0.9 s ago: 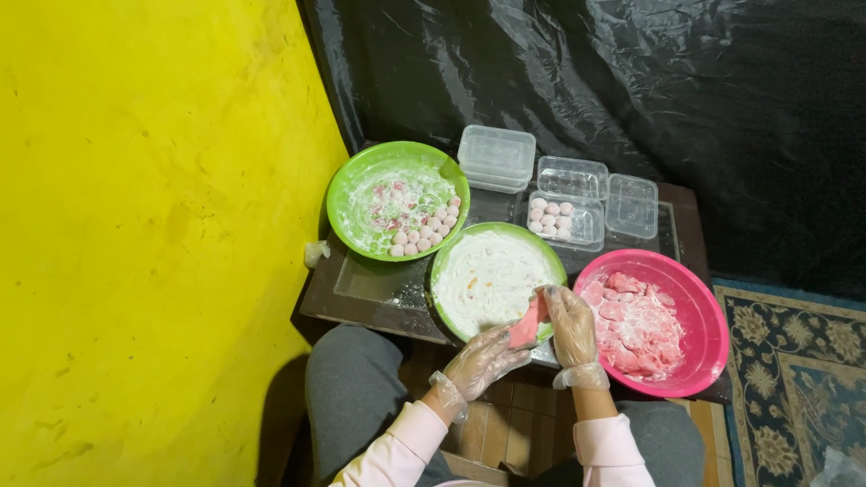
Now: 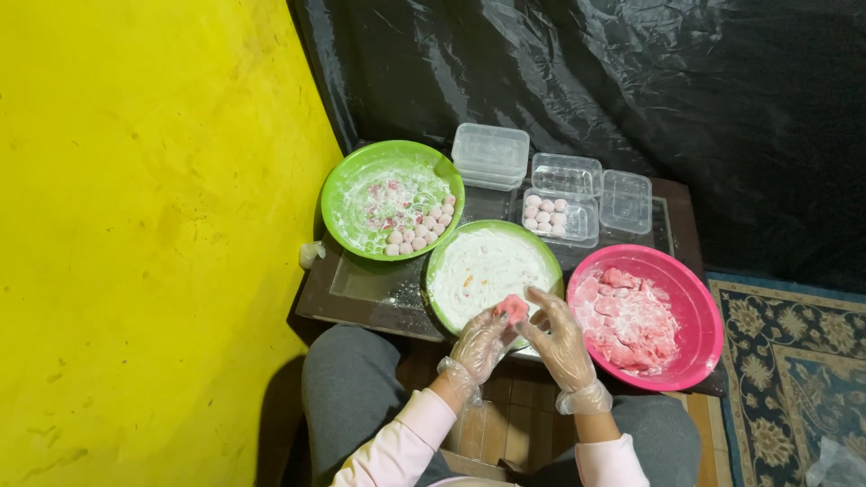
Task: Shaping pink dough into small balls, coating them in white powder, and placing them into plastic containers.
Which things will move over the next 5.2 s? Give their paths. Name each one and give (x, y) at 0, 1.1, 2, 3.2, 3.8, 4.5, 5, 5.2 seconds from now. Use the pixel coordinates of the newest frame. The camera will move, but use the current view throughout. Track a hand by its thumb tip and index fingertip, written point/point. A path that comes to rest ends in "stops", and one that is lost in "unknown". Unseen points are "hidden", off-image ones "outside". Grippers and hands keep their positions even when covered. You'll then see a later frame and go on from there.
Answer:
small piece of pink dough: (511, 308) (515, 320) (513, 323) (503, 294) (496, 307) stops
left hand: (510, 312)/(510, 303) (498, 326)/(514, 316) (512, 330)/(511, 326) (503, 298)/(509, 294) (496, 304)/(500, 301) (478, 295)/(502, 305) (486, 303)/(497, 298) (491, 305)/(500, 292)
right hand: (519, 327)/(525, 292) (530, 304)/(527, 297) (513, 324)/(514, 315) (522, 333)/(507, 288) (510, 328)/(514, 287) (499, 323)/(492, 304) (497, 321)/(510, 310) (497, 317)/(505, 309)

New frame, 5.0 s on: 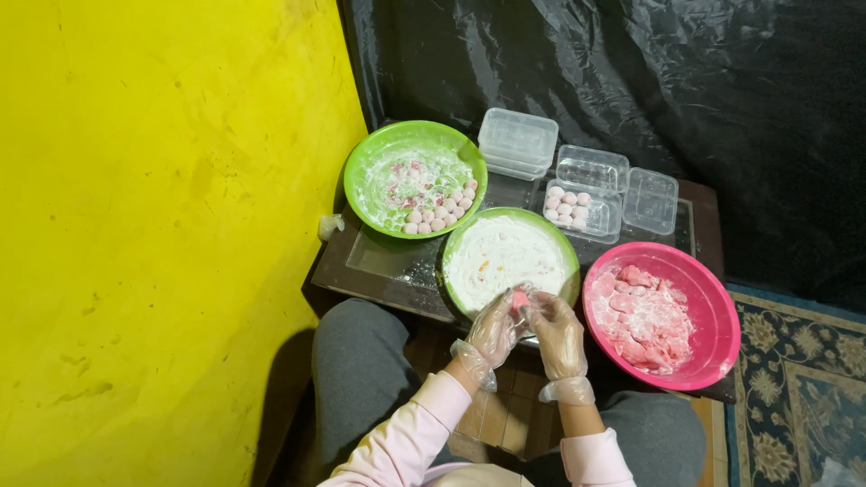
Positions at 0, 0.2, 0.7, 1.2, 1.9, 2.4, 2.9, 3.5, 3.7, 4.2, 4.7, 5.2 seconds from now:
small piece of pink dough: (520, 300) (523, 299) (519, 292) (522, 308) (512, 309) (512, 317) (501, 313) (501, 306) (511, 309) hidden hidden hidden
left hand: (510, 289)/(521, 285) (516, 291)/(525, 279) (492, 298)/(509, 277) (479, 283)/(507, 288) (506, 282)/(527, 278) (492, 266)/(523, 314) (473, 268)/(511, 269) (502, 278)/(511, 264) (509, 285)/(519, 279) (468, 268)/(520, 266) (535, 299)/(538, 269) (475, 274)/(524, 259)
right hand: (521, 307)/(534, 297) (521, 303)/(529, 297) (518, 302)/(524, 294) (534, 305)/(526, 302) (504, 319)/(516, 303) (520, 323)/(522, 291) (503, 316)/(503, 307) (525, 327)/(513, 296) (522, 305)/(515, 269) (493, 301)/(509, 266) (498, 286)/(520, 250) (497, 301)/(520, 264)

